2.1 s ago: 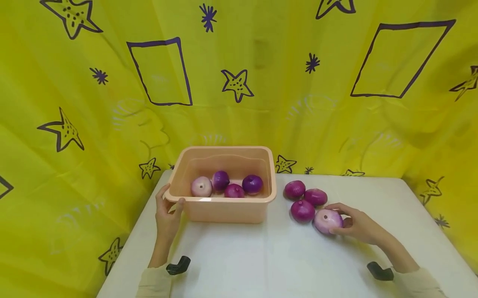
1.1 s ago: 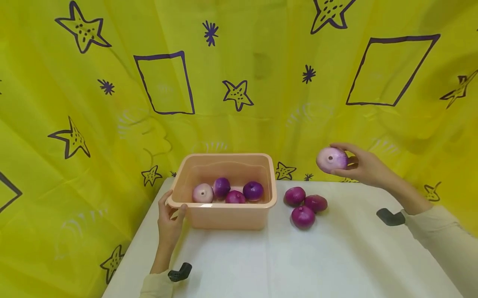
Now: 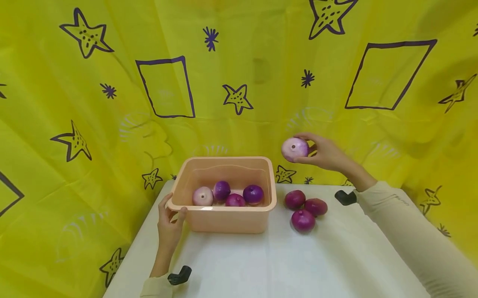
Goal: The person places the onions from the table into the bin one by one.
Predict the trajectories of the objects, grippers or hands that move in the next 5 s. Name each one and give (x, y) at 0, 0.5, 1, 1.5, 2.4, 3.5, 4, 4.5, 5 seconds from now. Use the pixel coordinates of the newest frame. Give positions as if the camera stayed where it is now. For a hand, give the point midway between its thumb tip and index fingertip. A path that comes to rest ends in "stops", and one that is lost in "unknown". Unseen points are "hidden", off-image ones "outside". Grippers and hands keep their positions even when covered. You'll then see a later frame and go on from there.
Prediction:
pale purple onion: (295, 149) (253, 151) (234, 159) (237, 184) stops
right hand: (298, 150) (256, 151) (235, 159) (233, 159) (261, 158) (306, 182) (318, 201) (318, 206) (318, 206)

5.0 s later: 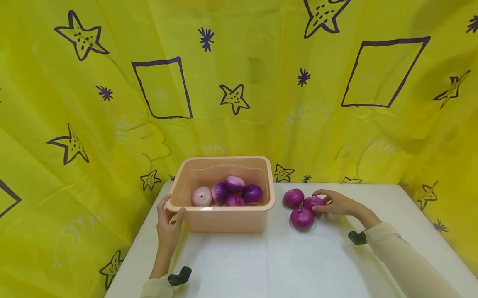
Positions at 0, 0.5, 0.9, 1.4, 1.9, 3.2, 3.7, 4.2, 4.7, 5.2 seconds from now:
red onion: (314, 205) (321, 186) (323, 162) (320, 154) (311, 152) (224, 166) (218, 170) hidden hidden hidden
right hand: (317, 204) (324, 187) (326, 164) (325, 156) (315, 153) (227, 167) (220, 171) (221, 169) (232, 164) (268, 163)

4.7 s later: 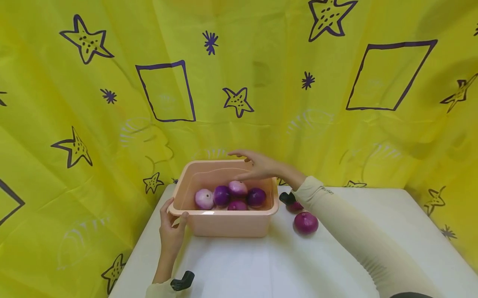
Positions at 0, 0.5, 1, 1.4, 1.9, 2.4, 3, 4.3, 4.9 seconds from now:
red onion: (305, 223) (305, 223) (305, 223) (305, 223) (305, 223) (306, 222) (307, 222) (317, 171) (316, 155)
right hand: (236, 167) (271, 166) (293, 174) (303, 187) (310, 210) (310, 222) (310, 223) (322, 172) (320, 156)

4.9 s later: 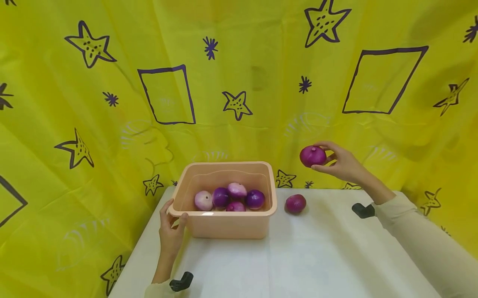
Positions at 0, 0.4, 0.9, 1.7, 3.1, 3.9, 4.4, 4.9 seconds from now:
red onion: (313, 156) (296, 153) (253, 154) (225, 167) (221, 209) hidden hidden hidden
right hand: (317, 158) (299, 155) (257, 156) (227, 169) (276, 159) (295, 187) (298, 202) (298, 204)

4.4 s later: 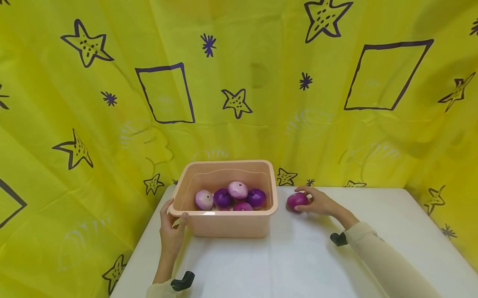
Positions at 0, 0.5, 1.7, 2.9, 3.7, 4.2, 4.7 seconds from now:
red onion: (297, 202) (298, 202) (298, 165) (237, 163) (215, 182) (214, 204) (214, 204)
right hand: (299, 200) (300, 202) (302, 168) (242, 165) (217, 184) (214, 181) (237, 168)

